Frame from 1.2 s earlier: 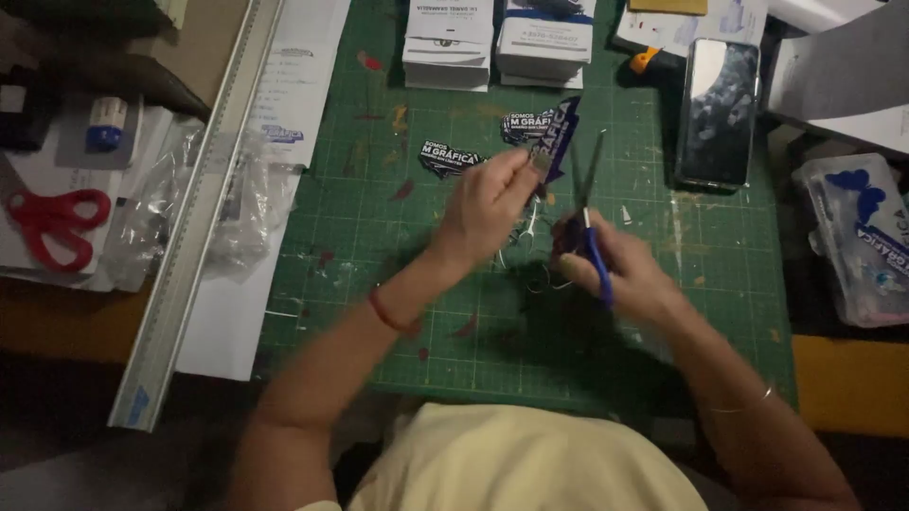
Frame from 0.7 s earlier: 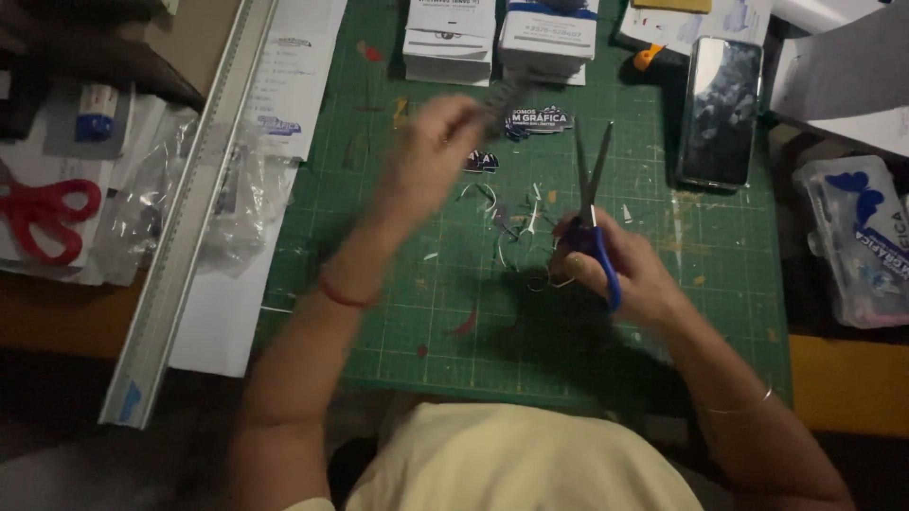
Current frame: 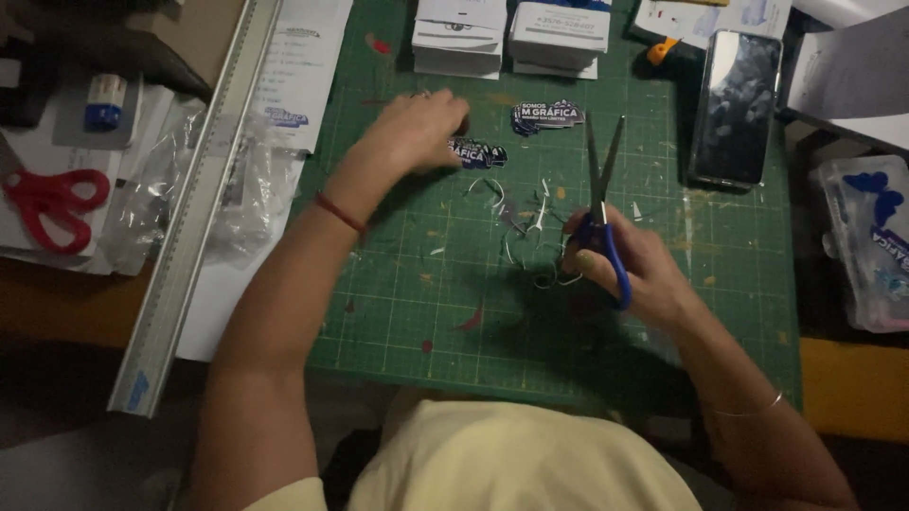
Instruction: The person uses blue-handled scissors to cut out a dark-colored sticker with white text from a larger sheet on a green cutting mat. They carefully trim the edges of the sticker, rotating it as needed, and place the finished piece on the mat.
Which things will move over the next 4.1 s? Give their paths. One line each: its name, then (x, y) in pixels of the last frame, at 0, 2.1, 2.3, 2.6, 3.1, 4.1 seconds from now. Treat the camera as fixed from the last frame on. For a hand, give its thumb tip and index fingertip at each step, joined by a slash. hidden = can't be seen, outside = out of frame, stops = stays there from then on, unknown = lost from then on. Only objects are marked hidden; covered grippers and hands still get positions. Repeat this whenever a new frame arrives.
blue-handled scissors: (598, 221) (626, 213) (637, 206) (629, 202) (622, 212) (593, 224)
purple logo sticker: (463, 148) (536, 112) stops
black logo sticker: (484, 156) (571, 99) (571, 99) (571, 99) (571, 99) hidden
black logo sticker: hidden hidden hidden hidden (467, 155) (553, 178)
stack of white-bordered stickers: hidden hidden hidden (473, 120) (453, 158) (449, 165)
right hand: (581, 258)/(567, 233) (593, 260)/(584, 229) (603, 253)/(593, 223) (603, 243)/(585, 221) (591, 257)/(582, 227) (566, 269)/(566, 240)

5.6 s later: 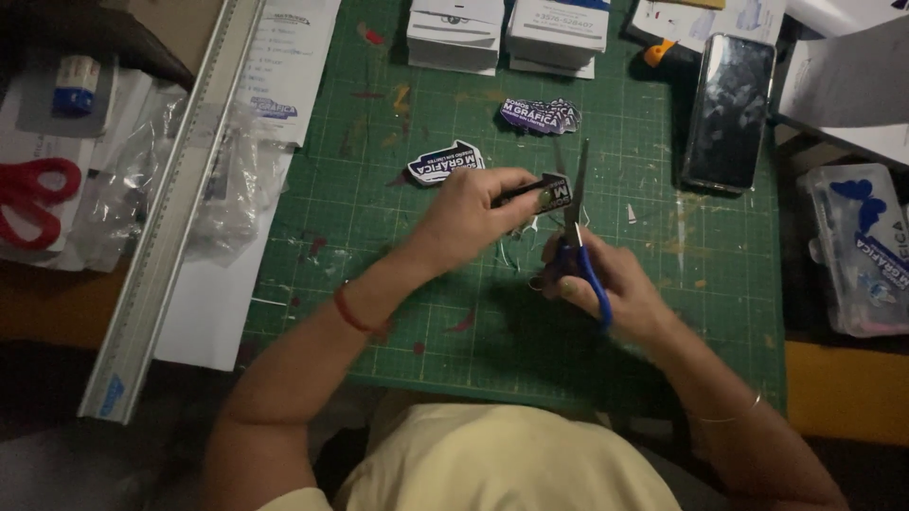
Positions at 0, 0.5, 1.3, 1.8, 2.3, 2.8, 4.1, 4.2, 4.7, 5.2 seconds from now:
blue-handled scissors: (574, 236) (572, 236) (573, 238) (574, 238) (572, 235) (576, 234) (578, 235) (578, 235) (601, 220) (581, 231)
black logo sticker: (543, 193) (542, 203) (544, 203) (543, 203) (543, 202) (547, 203) (550, 215) (550, 215) (561, 195) (541, 200)
left hand: (539, 205)/(545, 202) (538, 217)/(543, 223) (542, 210)/(547, 218) (541, 210)/(546, 217) (542, 211)/(547, 217) (544, 214)/(551, 219) (544, 225)/(550, 231) (544, 222)/(551, 228) (560, 246)/(576, 195) (560, 228)/(560, 243)
right hand: (554, 288)/(544, 265) (558, 300)/(547, 272) (560, 303)/(543, 265) (559, 306)/(549, 271) (560, 302)/(546, 271) (558, 296)/(546, 268) (559, 295)/(552, 272) (560, 294)/(553, 272) (565, 278)/(566, 261) (547, 295)/(551, 278)

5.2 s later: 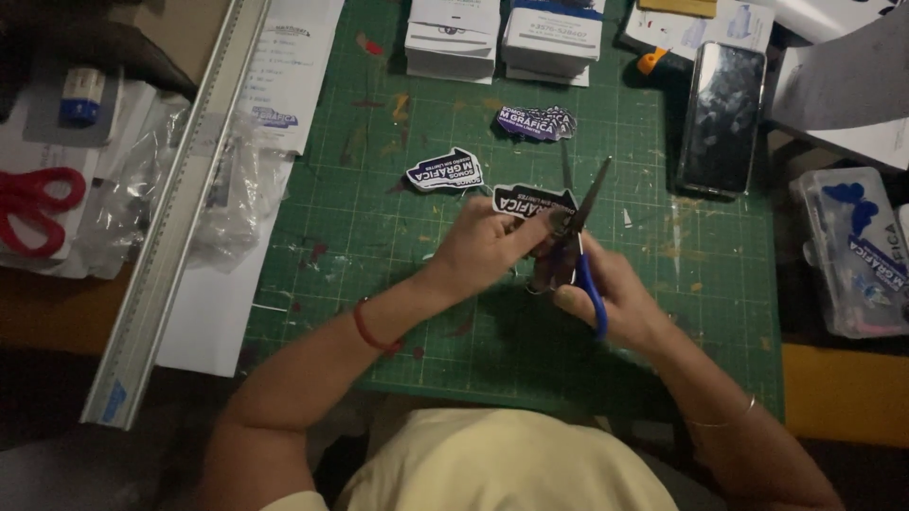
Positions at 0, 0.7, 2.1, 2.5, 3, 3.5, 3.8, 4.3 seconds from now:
black logo sticker: (535, 206) (534, 206) (532, 212) (542, 194) stops
left hand: (555, 233)/(555, 248) (540, 223)/(525, 253) (549, 232)/(528, 257) (545, 215)/(542, 240) (542, 208)/(538, 236) (546, 212)/(534, 247) stops
right hand: (543, 299)/(547, 282) (550, 299)/(545, 285) (555, 300)/(546, 276) (563, 285)/(553, 264) (558, 286)/(548, 261) (552, 290)/(546, 263) (549, 294)/(546, 265) (544, 293)/(550, 271)

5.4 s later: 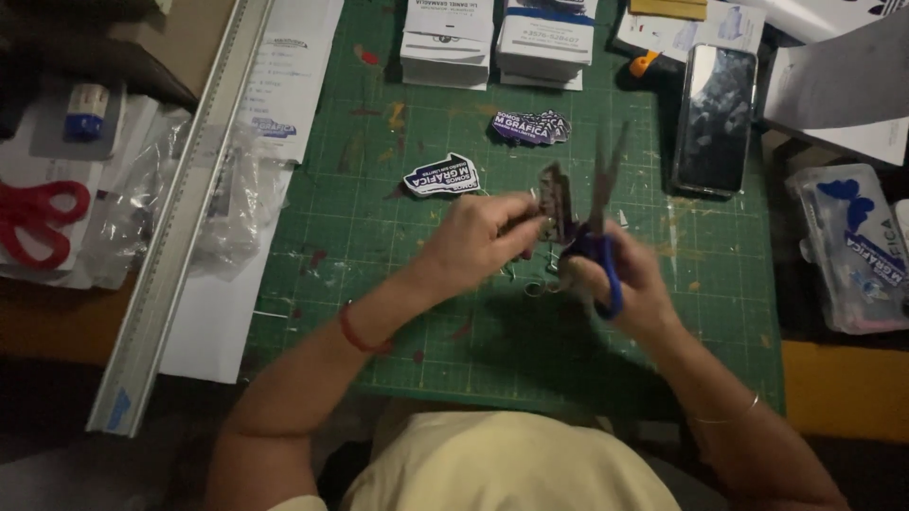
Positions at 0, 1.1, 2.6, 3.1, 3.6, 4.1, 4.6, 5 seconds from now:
blue-handled scissors: (594, 230) (550, 250) (555, 251) (570, 243) (572, 242) (574, 245) (586, 236) (587, 234)
black logo sticker: (555, 203) (564, 193) (569, 199) (559, 194) (561, 200) (564, 208) (571, 217) (568, 218)
left hand: (545, 231)/(540, 240) (532, 210)/(530, 212) (537, 222)/(535, 230) (555, 225)/(538, 256) (559, 234)/(538, 261) (560, 239)/(544, 268) (565, 251)/(553, 278) (561, 252)/(549, 275)
right hand: (563, 266)/(565, 249) (523, 314)/(528, 277) (530, 308)/(531, 277) (542, 301)/(542, 285) (545, 301)/(541, 281) (550, 298)/(537, 271) (553, 289)/(543, 267) (558, 284)/(550, 263)

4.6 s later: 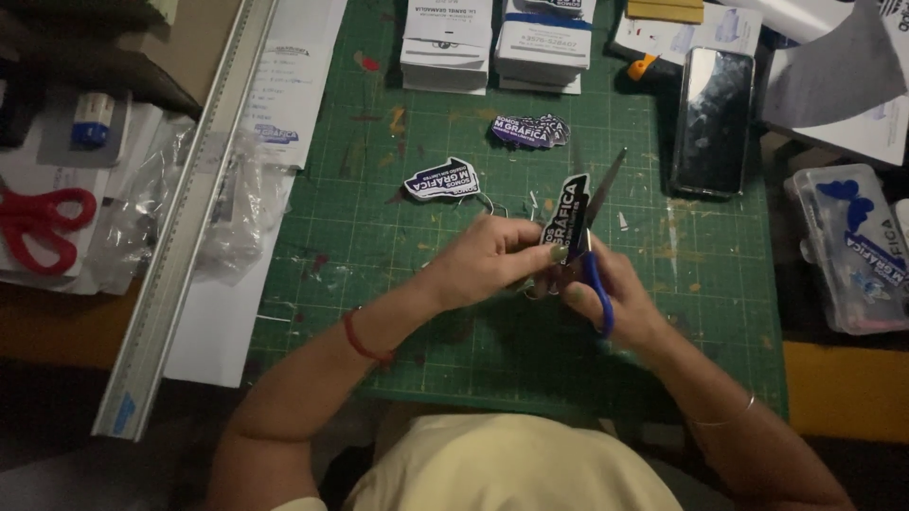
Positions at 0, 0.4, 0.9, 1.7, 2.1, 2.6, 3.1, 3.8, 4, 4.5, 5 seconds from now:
blue-handled scissors: (584, 238) (584, 236) (580, 235) (562, 243) (558, 246) (552, 251) (547, 253) (571, 247) (572, 246) (574, 243) (574, 237)
black logo sticker: (568, 220) (566, 221) (560, 216) (541, 231) (531, 236) (515, 235) (514, 236) (545, 251) (548, 252) (552, 253) (543, 239)
left hand: (563, 253)/(551, 280) (559, 254)/(548, 277) (544, 249)/(558, 209) (535, 228)/(541, 231) (528, 232)/(536, 239) (518, 229)/(524, 241) (525, 223)/(520, 246) (548, 231)/(556, 255) (550, 233)/(555, 256) (554, 230)/(557, 261) (539, 225)/(553, 206)
right hand: (552, 291)/(541, 269) (557, 286)/(549, 265) (551, 285)/(549, 264) (531, 300)/(533, 275) (533, 305)/(535, 283) (542, 313)/(541, 292) (537, 314)/(536, 295) (549, 310)/(540, 286) (548, 311)/(537, 287) (547, 299)/(538, 279) (546, 288)/(542, 275)

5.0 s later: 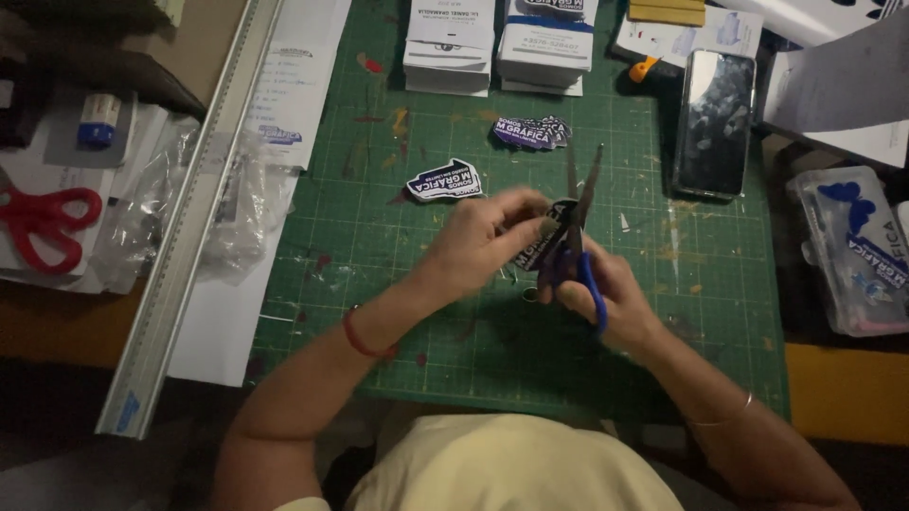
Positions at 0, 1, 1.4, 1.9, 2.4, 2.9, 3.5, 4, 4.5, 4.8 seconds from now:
black logo sticker: (544, 238) (532, 219) (533, 219) (533, 218) (521, 211) (520, 214) (520, 209) (526, 183) (525, 196) (525, 199)
left hand: (540, 225)/(554, 206) (535, 207)/(553, 185) (536, 211)/(556, 186) (535, 209)/(556, 187) (524, 204)/(544, 184) (523, 206)/(538, 193) (522, 202)/(535, 180) (523, 208)/(522, 214) (537, 204)/(522, 233) (532, 204)/(521, 231)

